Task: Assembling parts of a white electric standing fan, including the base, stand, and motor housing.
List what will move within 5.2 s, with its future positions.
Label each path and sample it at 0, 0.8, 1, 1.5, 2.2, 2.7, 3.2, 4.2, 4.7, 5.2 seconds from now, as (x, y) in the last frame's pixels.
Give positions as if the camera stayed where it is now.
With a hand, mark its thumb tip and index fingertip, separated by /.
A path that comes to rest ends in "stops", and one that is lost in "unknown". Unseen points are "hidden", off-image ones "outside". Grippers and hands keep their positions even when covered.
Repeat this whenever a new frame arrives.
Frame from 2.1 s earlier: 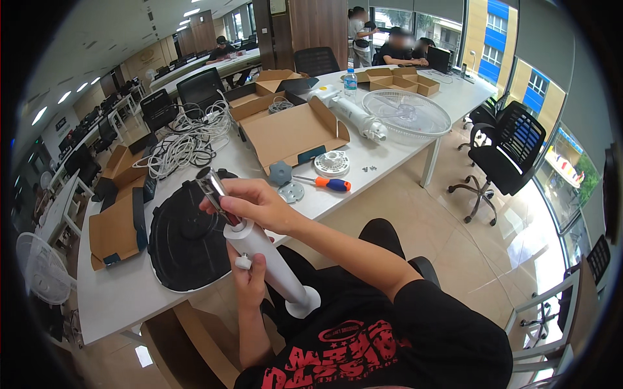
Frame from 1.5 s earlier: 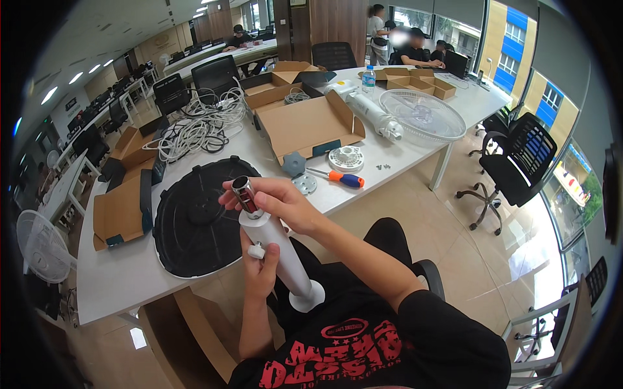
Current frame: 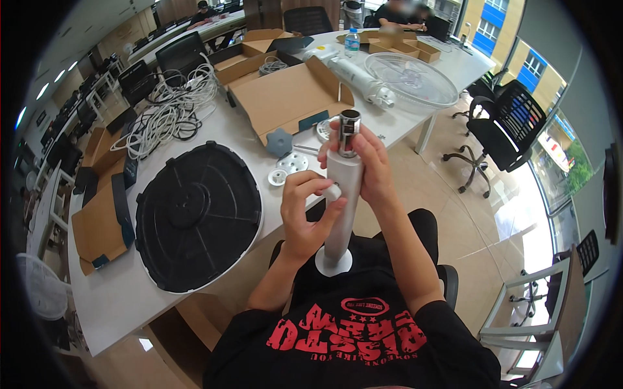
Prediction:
white fan stand pole with chrome tube and knob: (340, 206) (303, 248) (289, 259) (274, 270) (281, 262) (298, 243) (306, 236) (314, 234) stops
left hand: (345, 199)/(327, 179) (326, 243)/(300, 224) (298, 247)/(286, 236) (270, 253)/(271, 246) (288, 245)/(279, 246) (305, 230)/(300, 228) (308, 220)/(296, 217) (302, 224)/(292, 232) (300, 225)/(274, 216) (311, 228)/(292, 214)
right hand: (357, 136)/(328, 123) (327, 169)/(298, 146) (299, 179)/(266, 159) (270, 183)/(234, 181) (284, 179)/(251, 180) (314, 158)/(280, 157) (315, 158)/(284, 152) (304, 164)/(274, 160) (295, 166)/(268, 159) (303, 159)/(280, 161)

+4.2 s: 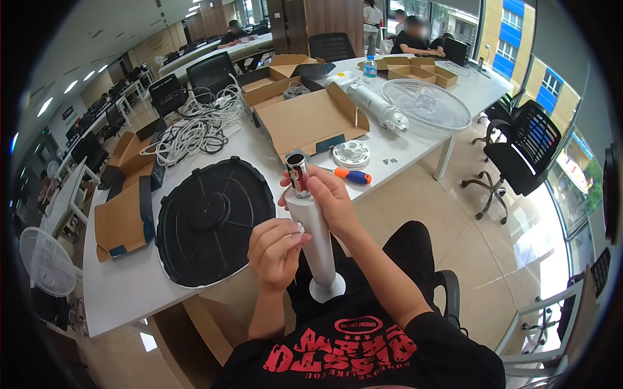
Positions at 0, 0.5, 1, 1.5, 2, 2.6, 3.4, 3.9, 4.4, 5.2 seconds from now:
white fan stand pole with chrome tube and knob: (315, 241) (316, 242) (320, 242) (316, 243) (317, 243) (313, 247) (297, 249) (274, 277) (254, 344) (258, 375)
left hand: (306, 232)/(295, 236) (305, 234)/(283, 223) (315, 236)/(297, 221) (301, 232)/(294, 221) (307, 233)/(287, 223) (303, 232)/(282, 238) (289, 234)/(271, 247) (265, 260)/(242, 275) (234, 328)/(222, 339) (265, 356)/(219, 327)
right hand: (310, 178)/(286, 174) (303, 180)/(281, 173) (310, 174)/(291, 175) (304, 180)/(286, 180) (304, 178)/(287, 176) (295, 187)/(276, 186) (281, 196)/(263, 195) (243, 220)/(226, 224) (213, 333)/(188, 305) (209, 370)/(188, 359)

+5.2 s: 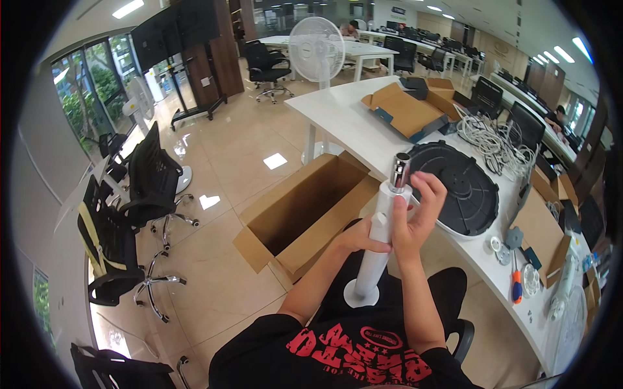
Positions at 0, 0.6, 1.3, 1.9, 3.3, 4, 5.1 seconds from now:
white fan stand pole with chrome tube and knob: (378, 243) (385, 211) (447, 219) (485, 232) (481, 246) (457, 238) (464, 238)
left hand: (390, 249)/(400, 209) (411, 227)/(394, 183) (457, 234)/(458, 196) (489, 250)/(494, 214) (483, 266)/(495, 227) (461, 249)/(476, 212) (464, 251)/(482, 219)
right hand: (397, 197)/(408, 180) (405, 227)/(426, 211) (483, 218)/(468, 245) (516, 238)/(492, 255) (501, 239)/(509, 248) (488, 227)/(488, 234) (490, 232)/(493, 240)

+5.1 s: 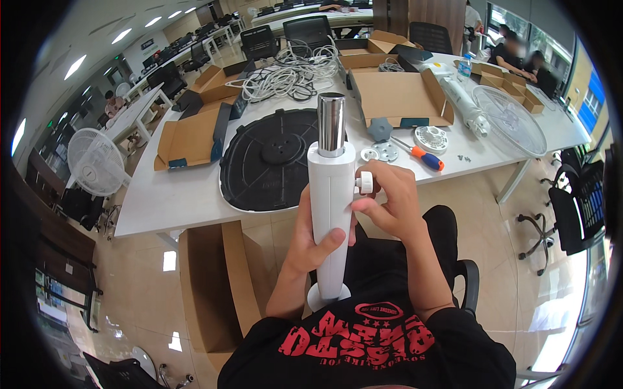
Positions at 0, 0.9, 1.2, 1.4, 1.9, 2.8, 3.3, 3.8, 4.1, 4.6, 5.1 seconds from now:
white fan stand pole with chrome tube and knob: (331, 222) (383, 194) (381, 190) (379, 190) (361, 210) (320, 238) (303, 264) (301, 280) (294, 279) (290, 274) (292, 261)
left hand: (345, 231)/(329, 177) (398, 214)/(381, 157) (386, 208)/(391, 164) (373, 204)/(400, 177) (343, 225)/(388, 204) (313, 253)/(344, 209) (310, 277)/(326, 223) (314, 290)/(312, 229) (316, 281)/(282, 234) (328, 283)/(273, 236) (313, 262)/(289, 229)
right hand: (348, 191)/(361, 187) (426, 158)/(413, 184) (406, 175)/(413, 171) (403, 185)/(413, 161) (380, 208)/(380, 196) (337, 226)/(341, 212) (325, 259)/(334, 215) (325, 280)/(328, 230) (299, 260)/(313, 228) (320, 243)/(303, 238) (333, 244)/(324, 236)

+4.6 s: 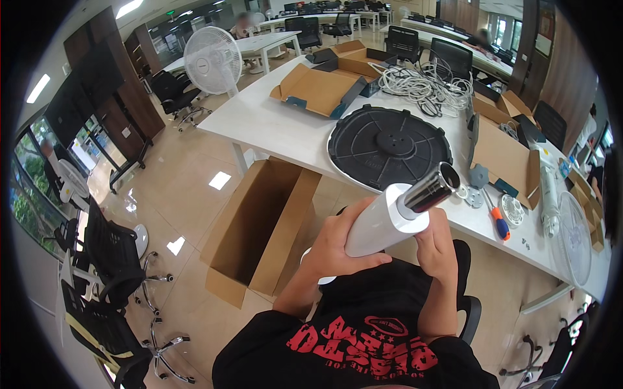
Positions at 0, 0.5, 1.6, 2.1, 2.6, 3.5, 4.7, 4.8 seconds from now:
white fan stand pole with chrome tube and knob: (368, 233) (374, 226) (407, 207) (384, 185) (422, 182) (519, 230) (508, 242) (509, 244)
left hand: (385, 262)/(372, 197) (383, 239)/(392, 198) (404, 232)/(414, 187) (351, 128)/(373, 114) (354, 128)/(384, 117) (433, 195)/(461, 178) (487, 169)/(511, 201) (493, 177)/(511, 207)
right hand: (417, 218)/(396, 211) (417, 228)/(409, 221) (446, 215)/(429, 224) (397, 244)/(402, 204) (435, 233)/(425, 178) (517, 235)/(538, 256) (504, 238)/(511, 254) (505, 242)/(511, 257)

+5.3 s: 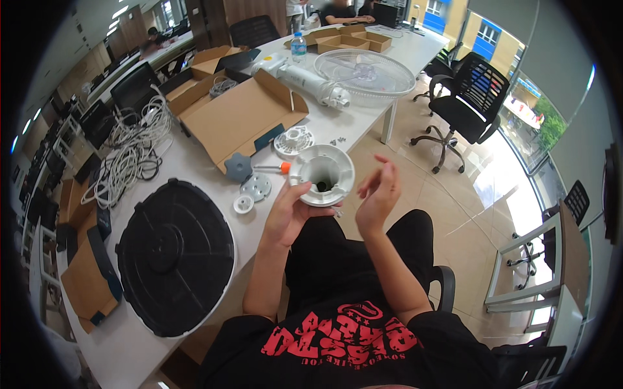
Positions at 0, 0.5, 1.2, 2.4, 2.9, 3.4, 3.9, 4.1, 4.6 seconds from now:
white fan stand pole with chrome tube and knob: (323, 183) (328, 229) (327, 236) (358, 233) (356, 236) (349, 241) (335, 247) (334, 247) (330, 250)
round gray metal plate with holes: (255, 187) (255, 187) (257, 186) (357, 218) (353, 224) (345, 230) (328, 235) stops
left hand: (308, 181)/(320, 170) (322, 235)/(323, 214) (303, 232)/(323, 222) (337, 215)/(358, 213) (349, 226)/(352, 213) (338, 230)/(338, 218) (324, 236)/(322, 223) (320, 238)/(319, 224) (320, 240)/(319, 227)
right hand: (389, 165)/(373, 157) (289, 186)/(286, 177) (258, 202)/(257, 176) (366, 214)/(365, 204) (365, 218)/(364, 205) (338, 293)/(327, 280) (297, 373)/(297, 360) (307, 386)/(306, 370) (372, 379)/(349, 359)

